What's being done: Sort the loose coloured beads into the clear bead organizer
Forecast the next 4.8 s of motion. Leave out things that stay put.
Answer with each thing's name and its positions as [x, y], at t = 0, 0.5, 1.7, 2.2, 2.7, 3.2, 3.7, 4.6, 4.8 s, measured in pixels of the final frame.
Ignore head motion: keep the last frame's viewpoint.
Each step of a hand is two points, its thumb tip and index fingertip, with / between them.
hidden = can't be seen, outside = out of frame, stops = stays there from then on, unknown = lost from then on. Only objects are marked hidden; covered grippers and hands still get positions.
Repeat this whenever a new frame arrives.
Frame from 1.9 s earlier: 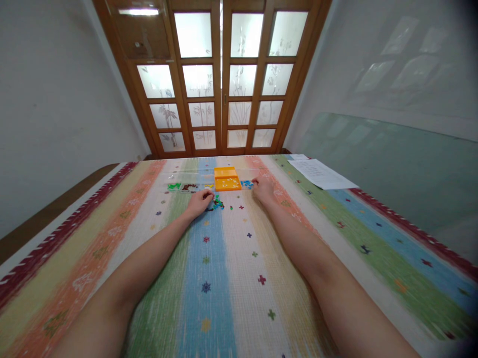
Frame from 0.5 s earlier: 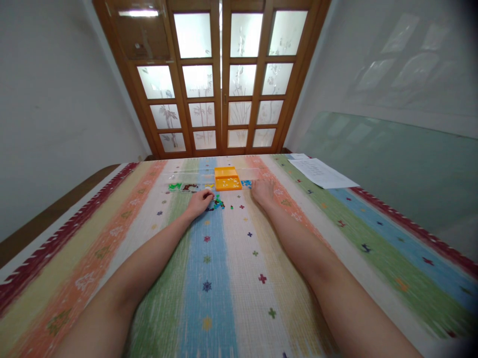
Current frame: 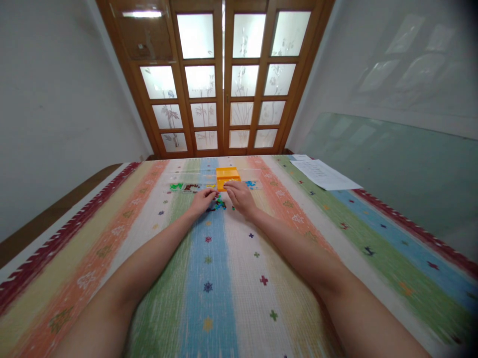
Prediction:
left hand: [216, 193]/[219, 194] [217, 192]/[218, 192] [207, 193]/[210, 192] [214, 203]/[216, 203] [215, 203]/[219, 201] [214, 203]/[215, 203] [200, 189]/[201, 188] unknown
right hand: [228, 190]/[223, 188] [222, 199]/[215, 193] [225, 203]/[222, 202] [226, 206]/[223, 205] [227, 203]/[224, 202] stops

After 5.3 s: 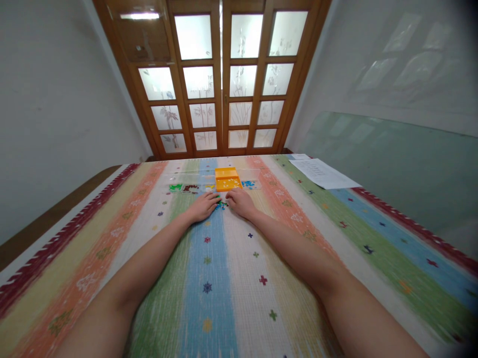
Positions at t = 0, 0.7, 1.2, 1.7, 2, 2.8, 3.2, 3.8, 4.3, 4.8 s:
left hand: [217, 205]/[223, 200] [215, 202]/[219, 198] [216, 203]/[221, 200] [219, 206]/[225, 202] [218, 204]/[224, 202] [182, 187]/[186, 186] [211, 201]/[214, 200] [213, 203]/[214, 203] [206, 197]/[208, 197] [216, 205]/[217, 203]

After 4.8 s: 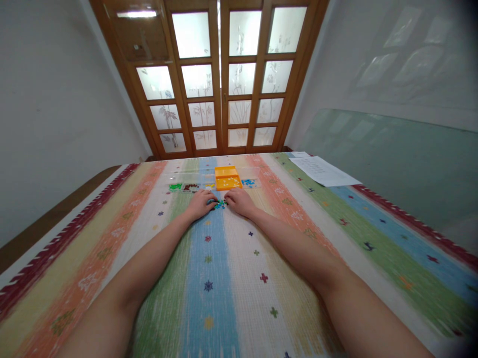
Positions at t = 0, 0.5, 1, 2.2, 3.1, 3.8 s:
left hand: [216, 204]/[217, 202] [205, 190]/[206, 190] [191, 187]/[190, 180] [209, 200]/[211, 201] [178, 185]/[175, 180] [194, 187]/[195, 182]
right hand: [226, 198]/[225, 200] [225, 200]/[223, 200] [214, 212]/[209, 204] [226, 195]/[223, 193] [223, 205]/[218, 205] [225, 204]/[221, 207]

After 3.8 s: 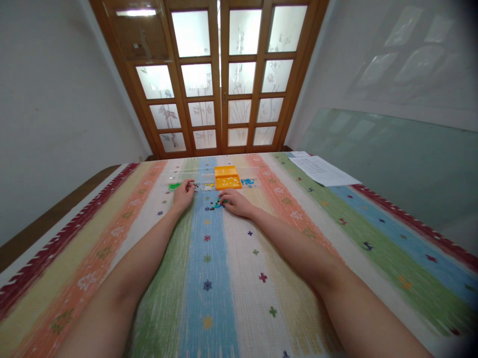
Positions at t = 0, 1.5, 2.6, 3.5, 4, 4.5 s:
left hand: [194, 187]/[194, 182] [205, 194]/[208, 191] [221, 207]/[226, 202] [217, 202]/[219, 203] stops
right hand: [224, 204]/[220, 206] [228, 198]/[228, 198] [237, 186]/[233, 179] [224, 197]/[224, 199] stops

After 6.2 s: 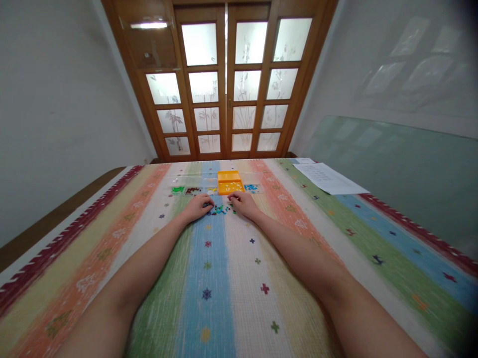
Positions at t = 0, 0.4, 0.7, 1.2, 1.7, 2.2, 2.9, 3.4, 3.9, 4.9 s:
left hand: [212, 207]/[214, 208] [195, 193]/[198, 192] [196, 192]/[198, 187] [216, 209]/[220, 209] [216, 209]/[218, 209] [215, 208]/[217, 209] [195, 191]/[195, 189] [194, 189]/[195, 184] [214, 207]/[216, 208] [201, 191]/[200, 193]

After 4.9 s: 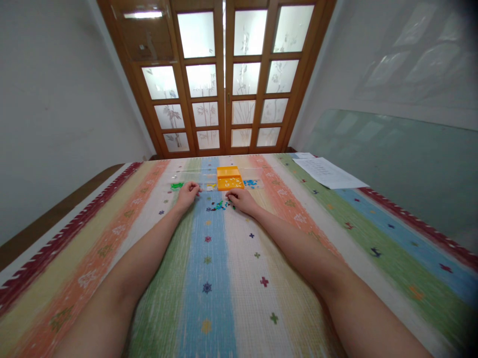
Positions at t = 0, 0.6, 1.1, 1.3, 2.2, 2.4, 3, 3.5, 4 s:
left hand: [200, 187]/[199, 189] [184, 186]/[186, 184] [192, 190]/[195, 190] [193, 190]/[196, 189] [196, 192]/[197, 191] [196, 192]/[197, 192] [177, 185]/[181, 183] [200, 192]/[203, 191] [211, 203]/[213, 204]

